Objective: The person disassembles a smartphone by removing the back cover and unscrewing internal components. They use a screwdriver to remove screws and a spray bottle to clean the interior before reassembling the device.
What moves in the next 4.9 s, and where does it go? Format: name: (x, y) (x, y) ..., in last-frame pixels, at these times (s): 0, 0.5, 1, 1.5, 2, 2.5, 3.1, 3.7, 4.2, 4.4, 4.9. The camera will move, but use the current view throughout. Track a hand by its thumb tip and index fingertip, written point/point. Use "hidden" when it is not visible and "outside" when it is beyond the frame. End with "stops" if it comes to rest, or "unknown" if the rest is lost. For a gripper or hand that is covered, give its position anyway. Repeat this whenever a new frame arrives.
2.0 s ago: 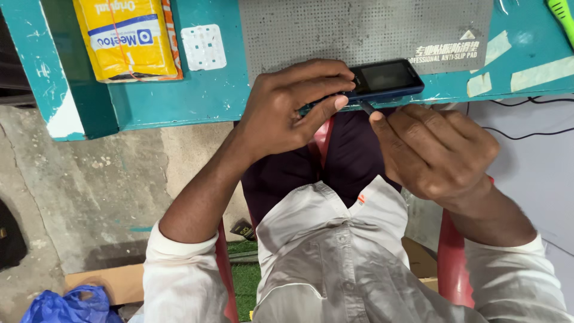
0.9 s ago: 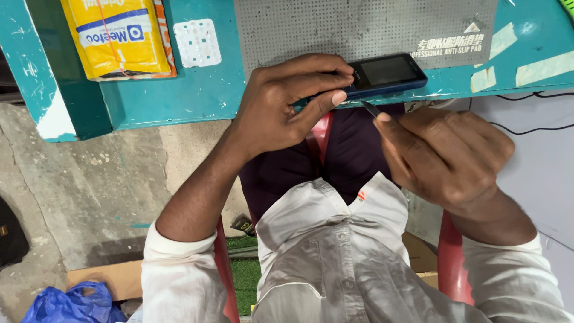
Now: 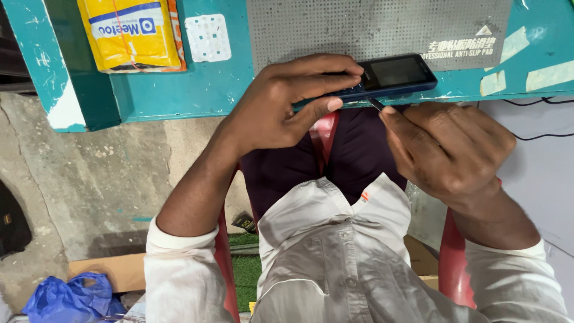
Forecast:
small metal scalpel blade: (378, 105) (371, 108) (370, 105) (370, 105) (370, 105) (369, 105) (366, 102) (450, 56) (511, 23) stops
left hand: (339, 104)/(356, 81) (341, 99)/(354, 84) (343, 97)/(354, 82) (343, 99)/(356, 82) (342, 96)/(356, 81) (344, 97)/(356, 81) (344, 95)/(355, 80) (339, 99)/(353, 84) (335, 98)/(351, 82) (336, 101)/(352, 83) (344, 119)/(354, 78)
right hand: (391, 109)/(391, 113) (386, 114)/(384, 116) (385, 111)/(380, 114) (391, 111)/(381, 105) (393, 105)/(380, 107) (379, 106)/(382, 112) (378, 108)/(377, 114) (529, 45)/(522, 15) (386, 115)/(402, 93) (353, 107)/(364, 94) (357, 105)/(365, 88)

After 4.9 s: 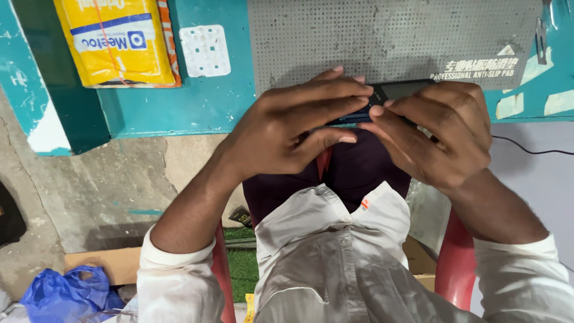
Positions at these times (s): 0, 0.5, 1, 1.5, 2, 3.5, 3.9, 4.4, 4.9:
dark blue keypad phone: (373, 102) (370, 94) (372, 90) (372, 98) (360, 100) (373, 139) stops
left hand: (349, 143)/(362, 101) (359, 127)/(350, 103) (349, 118)/(355, 96) (354, 130)/(349, 104) (349, 128)/(341, 101) (358, 170)/(350, 156) (359, 168)/(350, 154) (358, 169)/(351, 154) (357, 163)/(352, 153)
right hand: (365, 126)/(375, 112) (363, 116)/(373, 104) (369, 109)/(374, 97) (363, 114)/(367, 106) (348, 117)/(367, 102) (369, 187)/(401, 153) (372, 182)/(398, 152) (370, 185)/(405, 149) (365, 181)/(397, 152)

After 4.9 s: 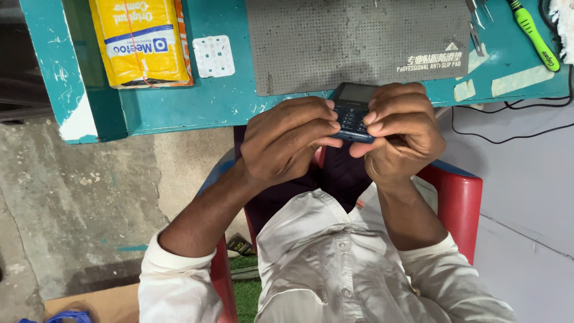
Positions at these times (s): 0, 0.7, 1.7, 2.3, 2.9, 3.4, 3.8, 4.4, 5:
dark blue keypad phone: (353, 112) (346, 82) (347, 73) (355, 96) (329, 78) (339, 55) (342, 52) outside (346, 45)
left hand: (341, 138)/(335, 125) (300, 86)/(305, 70) (311, 81)/(321, 69) (338, 115)/(342, 89) (309, 88)/(304, 67) (301, 72)/(283, 33) (309, 83)/(288, 41) (235, 31)/(242, 17) (295, 68)/(280, 37)
right hand: (349, 151)/(373, 125) (347, 97)/(371, 76) (349, 85)/(368, 73) (370, 112)/(386, 98) (338, 99)/(361, 63) (361, 85)/(425, 6) (362, 82)/(423, 7) (512, 41)/(521, 12) (372, 73)/(403, 31)

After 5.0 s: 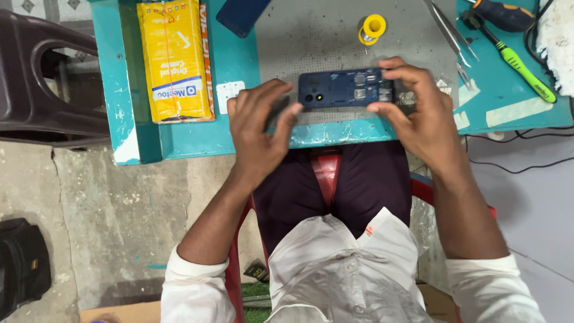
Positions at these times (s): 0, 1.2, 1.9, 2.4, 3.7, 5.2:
black and orange screwdriver: (502, 15) (512, 8) (529, 9) (511, 10) (492, 41) (441, 77)
left hand: (300, 108)/(287, 85) (313, 111)/(302, 75) (255, 5)/(262, 2) (252, 5)/(255, 7) (298, 122)/(307, 113) (305, 121)/(312, 116)
right hand: (368, 111)/(389, 77) (500, 44)/(512, 20) (513, 37)/(543, 13) (499, 47)/(522, 19) (435, 67)/(519, 30) (405, 92)/(434, 58)

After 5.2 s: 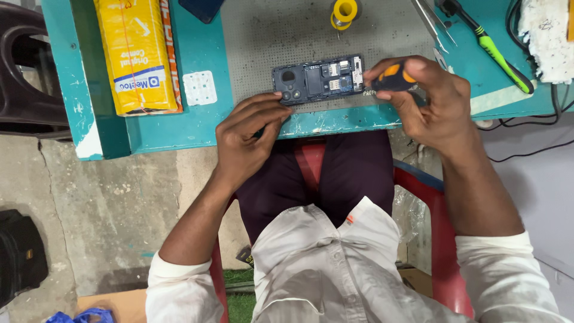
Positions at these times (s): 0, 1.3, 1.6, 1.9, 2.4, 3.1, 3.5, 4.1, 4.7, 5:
black and orange screwdriver: (393, 77) (389, 78) (385, 71) (382, 75) (387, 72) (393, 66) (398, 63) (380, 73) (390, 79) (380, 83)
right hand: (382, 85)/(405, 50) (361, 98)/(401, 62) (364, 93)/(396, 57) (378, 83)/(391, 65) (367, 91)/(401, 61) (369, 85)/(404, 44) (385, 78)/(411, 39) (382, 80)/(399, 51) (385, 88)/(403, 54) (378, 90)/(399, 63)

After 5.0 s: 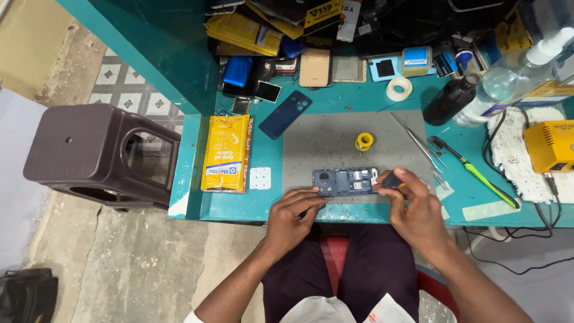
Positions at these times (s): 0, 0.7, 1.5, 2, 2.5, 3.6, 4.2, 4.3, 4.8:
black and orange screwdriver: (391, 180) (396, 179) (377, 216) (382, 216) (380, 220) (368, 225) (367, 172) (366, 172) (375, 171)
left hand: (317, 204)/(323, 200) (315, 205)/(322, 202) (333, 221)/(336, 209) (333, 223)/(336, 211) (334, 225)/(338, 214) (336, 228)/(339, 212) (338, 188)/(337, 167) (337, 189)/(336, 167) (322, 191)/(330, 162)
right hand: (390, 187)/(401, 167) (387, 188)/(407, 163) (357, 227)/(394, 204) (362, 223)/(402, 208) (364, 223)/(396, 211) (350, 233)/(371, 221) (357, 181)/(384, 160) (356, 183)/(383, 160) (361, 181)/(394, 161)

